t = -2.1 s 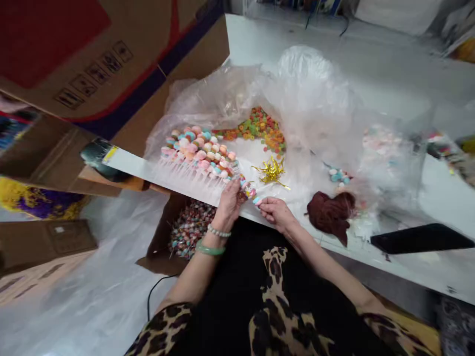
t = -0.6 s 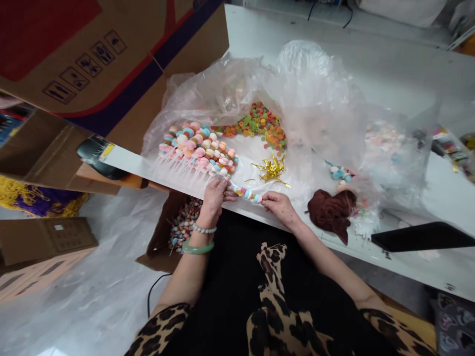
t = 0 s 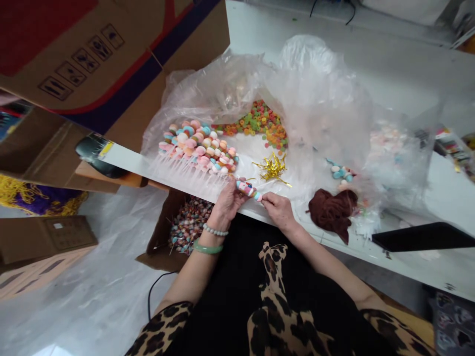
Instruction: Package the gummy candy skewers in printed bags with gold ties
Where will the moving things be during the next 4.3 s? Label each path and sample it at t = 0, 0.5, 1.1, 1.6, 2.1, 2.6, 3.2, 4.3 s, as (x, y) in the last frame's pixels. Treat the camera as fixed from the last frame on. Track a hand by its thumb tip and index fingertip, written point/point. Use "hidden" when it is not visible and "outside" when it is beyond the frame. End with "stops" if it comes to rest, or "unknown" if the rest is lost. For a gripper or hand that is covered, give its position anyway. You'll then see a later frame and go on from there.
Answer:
candy skewer in printed bag: (248, 190) (250, 191) (252, 189) (252, 181) (252, 182) (254, 181) (255, 183) (252, 180)
left hand: (234, 174)/(243, 180) (243, 179)/(251, 185) (257, 188)/(254, 187) (252, 180)/(253, 180) (253, 179)/(257, 181) (259, 181)/(259, 181) (259, 178)/(261, 179) (251, 170)/(252, 173)
right hand: (263, 202)/(259, 204) (260, 207)/(258, 205) (263, 204)/(265, 202) (261, 198)/(260, 198) (259, 195)/(259, 195) (264, 193)/(261, 196) (260, 190)/(263, 197) (256, 186)/(259, 194)

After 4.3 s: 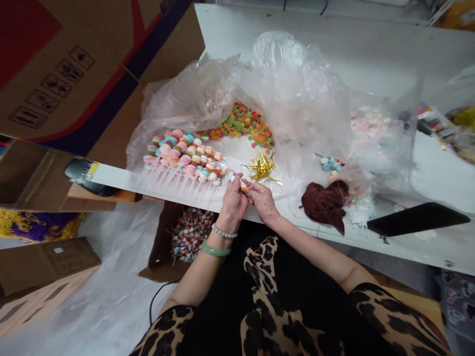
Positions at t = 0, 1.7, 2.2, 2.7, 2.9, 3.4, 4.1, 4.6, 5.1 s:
candy skewer in printed bag: (240, 183) (240, 180) (230, 181) (258, 184) (257, 190) (255, 170) (240, 170) (229, 173) (235, 180)
gold twist tie: hidden hidden hidden hidden hidden (281, 182) (272, 179) (275, 173) (277, 169)
left hand: (238, 172)/(240, 175) (249, 185)/(255, 180) (244, 178)/(249, 183) (267, 205)/(269, 203) (267, 210)/(268, 215) (253, 189)/(251, 197) (241, 183)/(236, 192) (234, 188)/(233, 194) (238, 190)/(235, 198)
right hand: (244, 188)/(249, 196) (247, 188)/(245, 196) (251, 201)/(246, 194) unknown

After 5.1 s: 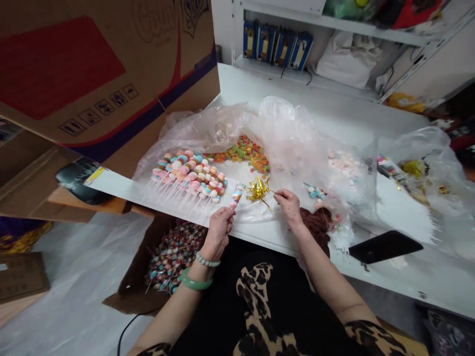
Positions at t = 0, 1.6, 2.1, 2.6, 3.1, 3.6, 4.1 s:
candy skewer in printed bag: (236, 197) hidden hidden (243, 230) hidden hidden hidden
left hand: (237, 207)/(233, 214) (254, 230)/(253, 233) (222, 256)/(214, 252) (212, 241)/(231, 246) (220, 264)/(220, 266) (203, 239)/(203, 240) (242, 221)/(243, 213)

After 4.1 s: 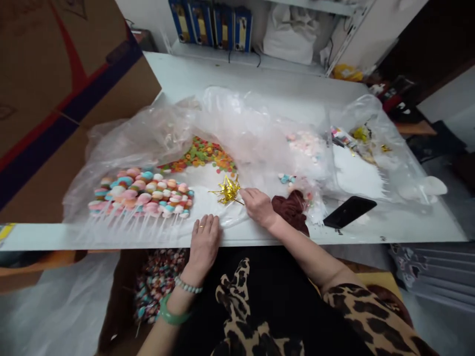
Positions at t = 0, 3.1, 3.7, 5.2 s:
stack of printed bags: hidden hidden (227, 227) (251, 182)
pile of gold twist ties: (229, 190) (229, 190) (229, 190) (213, 189)
left hand: (217, 230)/(217, 220) (234, 220)/(234, 214) (236, 233)/(235, 237) (226, 195)/(230, 194)

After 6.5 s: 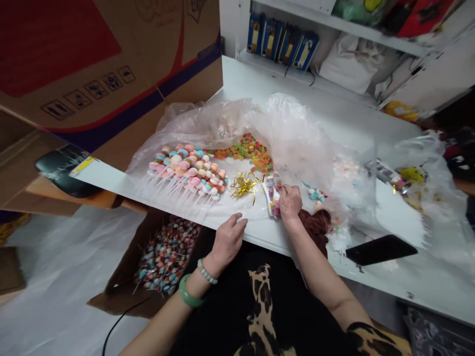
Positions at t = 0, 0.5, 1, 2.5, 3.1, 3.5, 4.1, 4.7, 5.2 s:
single printed bag: hidden hidden hidden hidden hidden hidden (285, 193) (276, 213) (259, 214)
brown cloth: (316, 227) (316, 227) (316, 227) (312, 217) (308, 222) (312, 230) stops
left hand: (242, 226)/(249, 222) (256, 212)/(256, 214) (251, 213)/(246, 216) (304, 232)/(306, 233) (304, 234)/(301, 234) (287, 234)/(294, 231) (261, 223)/(259, 226) (274, 214)/(272, 213) (252, 206)/(249, 209)
right hand: (285, 188)/(281, 188) (254, 207)/(259, 217) (277, 197)/(275, 196) (308, 213)/(305, 208) (309, 230)/(308, 227) (320, 240)/(316, 228) (284, 201)/(283, 198) (280, 207)/(274, 207) (261, 215)/(263, 217)

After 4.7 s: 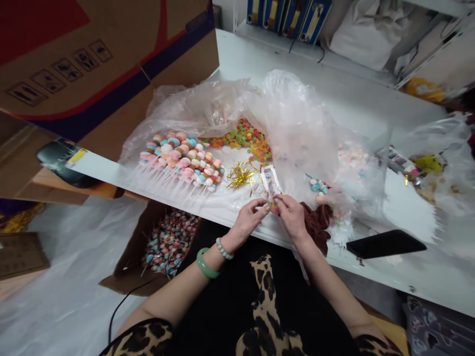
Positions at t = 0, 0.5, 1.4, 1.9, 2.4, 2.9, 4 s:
single printed bag: (272, 205) (253, 206) (199, 209) (168, 216) (188, 215) (197, 189) (247, 179)
pastel candy skewer: hidden hidden (204, 174) (209, 172) (224, 176) (243, 182) (247, 175)
left hand: (270, 206)/(268, 205) (245, 198)/(243, 200) (201, 206)/(207, 210) (167, 210)/(175, 206) (189, 212)/(191, 214) (198, 180)/(196, 186) (253, 192)/(249, 190)
right hand: (277, 199)/(271, 198) (256, 207)/(258, 209) (206, 208)/(215, 216) (190, 192)/(194, 192) (226, 195)/(225, 191) (257, 206)/(257, 205) (252, 197)/(251, 195)

